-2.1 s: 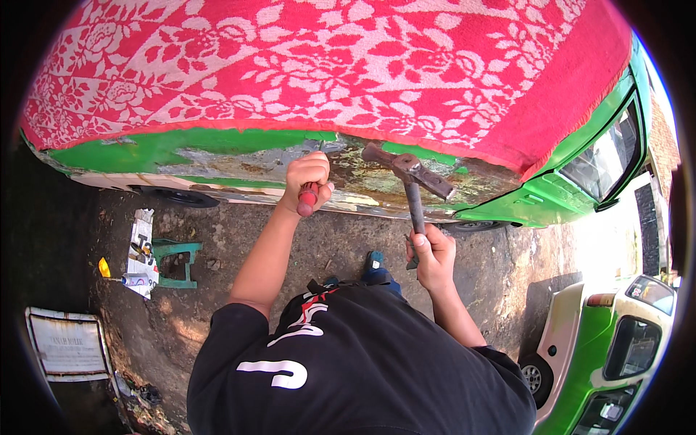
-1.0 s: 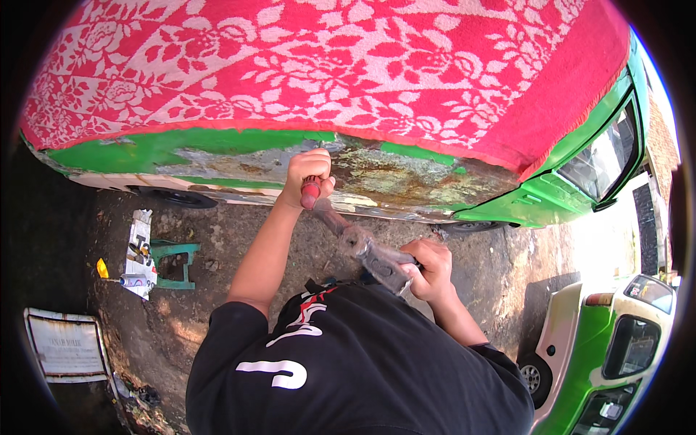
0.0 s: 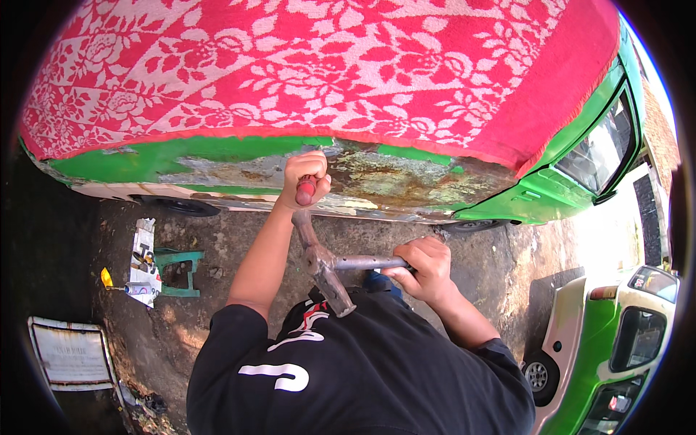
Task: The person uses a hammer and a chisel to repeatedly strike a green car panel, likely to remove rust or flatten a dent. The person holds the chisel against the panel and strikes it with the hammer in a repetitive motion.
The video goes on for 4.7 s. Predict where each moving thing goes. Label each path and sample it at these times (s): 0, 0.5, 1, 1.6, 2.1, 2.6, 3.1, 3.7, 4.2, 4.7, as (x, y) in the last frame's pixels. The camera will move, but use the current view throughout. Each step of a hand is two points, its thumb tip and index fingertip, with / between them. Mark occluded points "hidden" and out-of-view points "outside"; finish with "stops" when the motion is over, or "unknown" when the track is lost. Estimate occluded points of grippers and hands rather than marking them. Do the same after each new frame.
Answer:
rusty metal hammer: (346, 263) (336, 240) (347, 256) (386, 222) (398, 207) (391, 209) (388, 208) (333, 269) (356, 232) (359, 230)
red-handled chisel: (307, 183) (303, 181) (306, 184) (299, 193) (290, 178) (288, 177) (288, 175) (302, 174) (284, 179) (288, 178)
left hand: (327, 180)/(312, 179) (326, 176)/(310, 177) (330, 178)/(314, 179) (321, 182)/(309, 188) (314, 170)/(304, 175) (312, 171)/(300, 176) (313, 169)/(300, 172) (327, 166)/(308, 173) (313, 170)/(297, 176) (316, 171)/(301, 176)
right hand: (379, 271)/(395, 256) (367, 267)/(385, 259) (382, 265)/(393, 254) (403, 254)/(404, 251) (403, 242)/(405, 254) (394, 248)/(397, 256) (393, 246)/(395, 255) (370, 272)/(378, 260) (381, 260)/(389, 253) (384, 258)/(389, 253)

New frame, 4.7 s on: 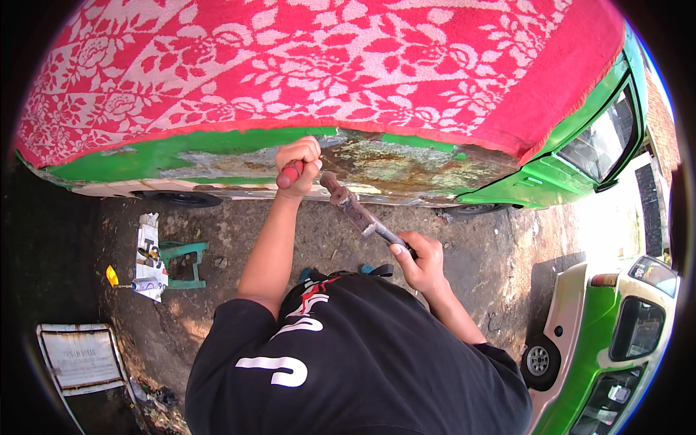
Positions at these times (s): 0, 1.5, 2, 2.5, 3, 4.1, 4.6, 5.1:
rusty metal hammer: (365, 220) (372, 213) (371, 208) (364, 209) (365, 205) (366, 253) (353, 204) (372, 204)
red-handled chisel: (293, 170) (295, 169) (296, 169) (298, 172) (299, 173) (317, 171) (311, 152) (308, 163)
left hand: (321, 162)/(305, 167) (322, 163)/(305, 165) (323, 164)/(306, 165) (329, 165)/(310, 168) (328, 168)/(310, 167) (337, 169)/(319, 164) (334, 152)/(316, 152) (331, 160)/(314, 162)

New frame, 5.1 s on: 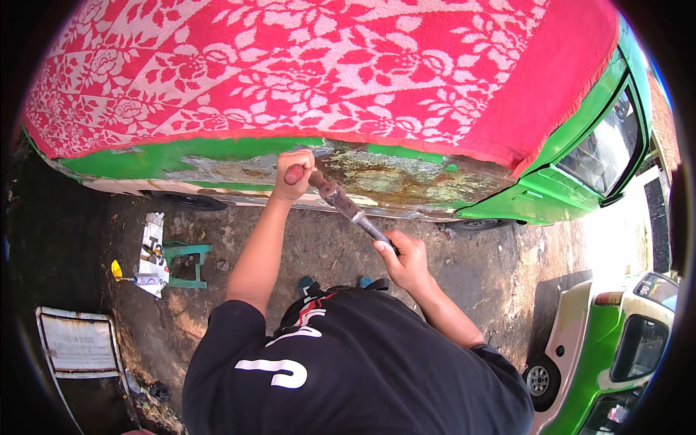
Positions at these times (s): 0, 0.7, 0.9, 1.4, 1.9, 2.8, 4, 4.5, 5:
rusty metal hammer: (352, 212) (378, 221) (376, 220) (370, 219) (371, 218) (370, 221) (360, 250) (342, 249) (351, 257)
red-handled chisel: (295, 172) (292, 190) (294, 190) (299, 195) (302, 196) (305, 197) (311, 197) (310, 190) (309, 190)
left hand: (316, 169)/(300, 171) (316, 183)/(301, 183) (319, 182)/(302, 184) (325, 187)/(305, 187) (326, 190)/(307, 189) (329, 193)/(309, 190) (325, 190)/(311, 187) (328, 185)/(311, 184) (329, 183)/(309, 182)
right hand: (372, 245)/(380, 242) (392, 254)/(395, 252) (389, 253)/(393, 251) (385, 252)/(389, 249) (386, 250)/(390, 247) (385, 252)/(390, 248) (378, 267)/(389, 257) (368, 267)/(378, 256) (369, 272)/(376, 263)

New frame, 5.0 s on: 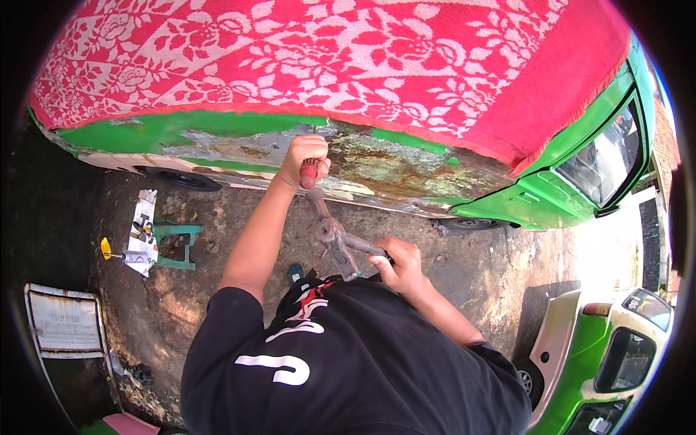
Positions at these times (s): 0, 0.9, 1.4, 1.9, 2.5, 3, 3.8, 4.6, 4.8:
rusty metal hammer: (348, 239) (342, 244) (345, 195) (334, 245) (333, 232) (330, 272) (331, 209) (369, 202) (369, 202)
red-handled chisel: (310, 169) (308, 166) (307, 167) (306, 165) (305, 164) (307, 165) (301, 152) (308, 163) (316, 167)
left hand: (331, 162)/(310, 160) (327, 161)/(310, 158) (327, 163)/(310, 159) (324, 160)/(308, 158) (325, 159)/(306, 158) (325, 160)/(308, 158) (320, 148)/(304, 149) (324, 158)/(311, 160) (331, 165)/(315, 163)
right hand: (365, 256)/(373, 247) (361, 256)/(369, 248) (364, 240)/(374, 238) (358, 258)/(366, 248) (357, 260)/(368, 251) (351, 267)/(358, 255) (353, 248)/(361, 245) (377, 243)/(380, 241) (381, 245)/(384, 243)

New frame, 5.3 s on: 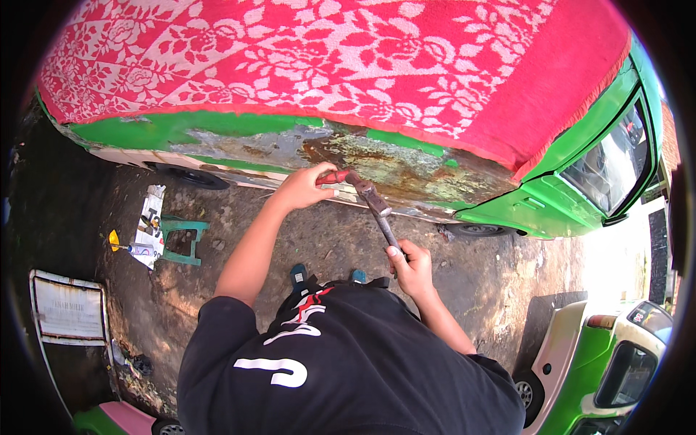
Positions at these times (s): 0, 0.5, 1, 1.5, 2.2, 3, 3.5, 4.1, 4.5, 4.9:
rusty metal hammer: (380, 213) (397, 218) (384, 208) (360, 202) (359, 203) (354, 201) (348, 205) (317, 224) (306, 229) (310, 232)
red-handled chisel: (331, 177) (316, 195) (293, 195) (267, 182) (263, 177) (262, 176) (272, 182) (276, 170) (282, 167) (273, 163)
left hand: (335, 192)/(331, 176) (326, 199)/(323, 185) (310, 194)/(302, 187) (285, 185)/(271, 180) (282, 174)/(271, 175) (282, 171)/(271, 171) (295, 178)/(280, 173) (296, 156)/(284, 161) (302, 155)/(289, 157) (295, 146)/(284, 154)
right hand: (386, 248)/(389, 254) (402, 253)/(403, 260) (384, 242)/(384, 251) (350, 239)/(348, 249) (348, 240)/(348, 249) (347, 237)/(350, 245) (342, 242)/(347, 247) (326, 253)/(339, 250) (320, 257)/(334, 254) (324, 261)/(336, 255)

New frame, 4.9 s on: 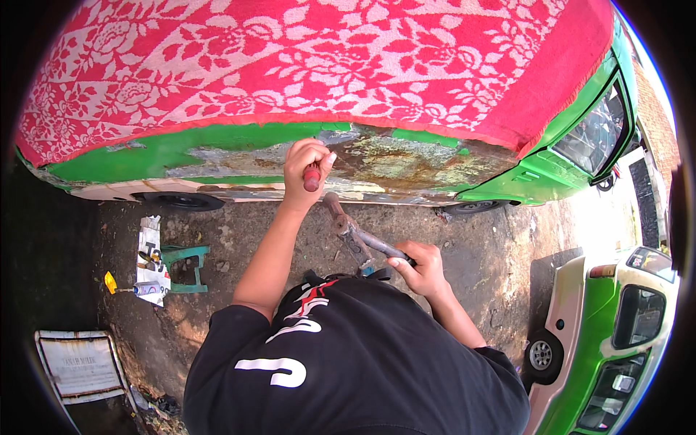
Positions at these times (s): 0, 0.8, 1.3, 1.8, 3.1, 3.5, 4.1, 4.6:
rusty metal hammer: (364, 237) (370, 224) (372, 220) (372, 218) (367, 235) (392, 211) (424, 188) (414, 188)
red-handled chisel: (312, 173) (319, 178) (316, 175) (315, 175) (323, 158) (330, 146) (343, 185) (333, 177)
left hand: (334, 153)/(322, 163) (344, 165)/(323, 169) (340, 160)/(321, 166) (339, 161)/(320, 167) (344, 141)/(326, 150) (347, 132)/(330, 142) (360, 164)/(344, 173) (349, 156)/(334, 166)
right hand: (386, 262)/(393, 254) (391, 250)/(396, 246) (392, 245)/(397, 240) (392, 242)/(397, 237) (381, 244)/(388, 240) (391, 236)/(395, 232) (418, 224)/(414, 234) (412, 224)/(410, 234)

